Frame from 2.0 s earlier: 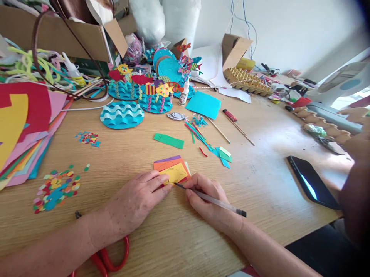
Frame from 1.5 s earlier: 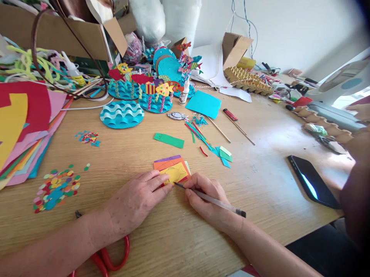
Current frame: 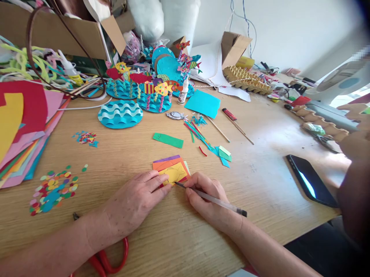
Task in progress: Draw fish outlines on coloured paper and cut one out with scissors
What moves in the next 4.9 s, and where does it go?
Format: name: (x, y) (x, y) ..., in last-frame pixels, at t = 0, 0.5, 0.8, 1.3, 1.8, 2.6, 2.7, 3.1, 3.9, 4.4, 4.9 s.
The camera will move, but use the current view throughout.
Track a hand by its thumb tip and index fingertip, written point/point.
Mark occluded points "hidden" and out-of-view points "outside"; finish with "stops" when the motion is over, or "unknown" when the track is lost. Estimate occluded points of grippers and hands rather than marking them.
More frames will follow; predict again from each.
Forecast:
clear ballpoint pen with black end: (211, 199) (212, 198) (211, 198) (211, 199) (211, 198) (214, 197) (213, 197) (214, 197) (213, 197) (213, 196) (212, 190)
right hand: (190, 190)/(188, 192) (191, 188)/(189, 192) (191, 190)/(189, 193) (192, 190)/(189, 192) (191, 189)/(189, 191) (193, 188)/(189, 190) (192, 188)/(189, 191) (193, 189)/(191, 191) (193, 188)/(191, 191) (193, 188)/(191, 191) (192, 176)/(186, 173)

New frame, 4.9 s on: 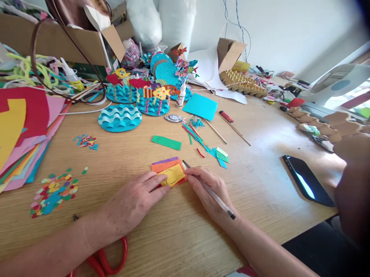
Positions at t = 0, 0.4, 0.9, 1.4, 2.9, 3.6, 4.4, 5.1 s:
clear ballpoint pen with black end: (209, 190) (200, 184) (196, 184) (195, 185) (194, 186) (196, 184) (194, 188) (192, 183)
small yellow paper with fish drawing: (172, 175) (171, 177) (171, 176) (171, 175) (174, 174) (166, 138) stops
stack of small red, orange and purple papers: (169, 166) (171, 167) (172, 166) (174, 167) (174, 184) (174, 184) (172, 178) (171, 177)
left hand: (158, 190)/(171, 189) (153, 183)/(165, 174) (164, 183)/(166, 171) (161, 181)/(163, 174) (164, 175)/(168, 174) (159, 133)/(159, 135) (164, 162)/(166, 155) (160, 190)/(168, 176)
right hand: (190, 177)/(184, 174) (186, 180)/(184, 167) (185, 181)/(183, 169) (184, 182)/(183, 170) (187, 177)/(184, 168) (186, 175)/(186, 168) (187, 186)/(185, 174) (185, 178)/(180, 172)

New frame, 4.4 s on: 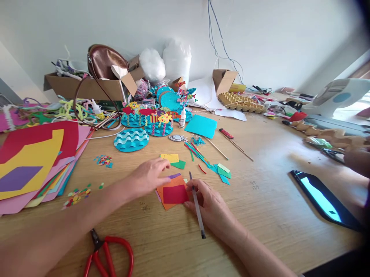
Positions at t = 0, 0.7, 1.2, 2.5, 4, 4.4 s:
clear ballpoint pen with black end: (197, 205) (195, 199) (213, 193) (195, 206) (202, 206) (202, 206)
left hand: (168, 178)/(170, 172) (165, 206)/(172, 192) (161, 209)/(168, 205) (160, 216)/(169, 206) stops
right hand: (190, 202)/(187, 190) (189, 194)/(183, 188) (190, 186)/(188, 192) (179, 198)/(176, 200) (186, 202)/(183, 205) (186, 202)/(184, 205)

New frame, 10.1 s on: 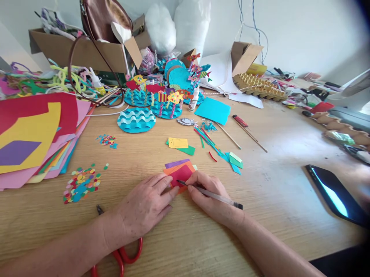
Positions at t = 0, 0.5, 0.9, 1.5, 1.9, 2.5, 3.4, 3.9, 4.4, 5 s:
clear ballpoint pen with black end: (210, 194) (210, 194) (217, 190) (223, 182) (212, 188) (209, 191) (208, 192) (208, 193) (209, 193) (212, 192)
right hand: (191, 186)/(189, 189) (191, 187)/(189, 190) (196, 183)/(195, 184) (200, 177)/(197, 178) (193, 180)/(190, 179) (192, 183)/(187, 182) (191, 184)/(185, 183) (192, 183)/(186, 183) (194, 183)/(188, 183) (197, 182)/(191, 182)

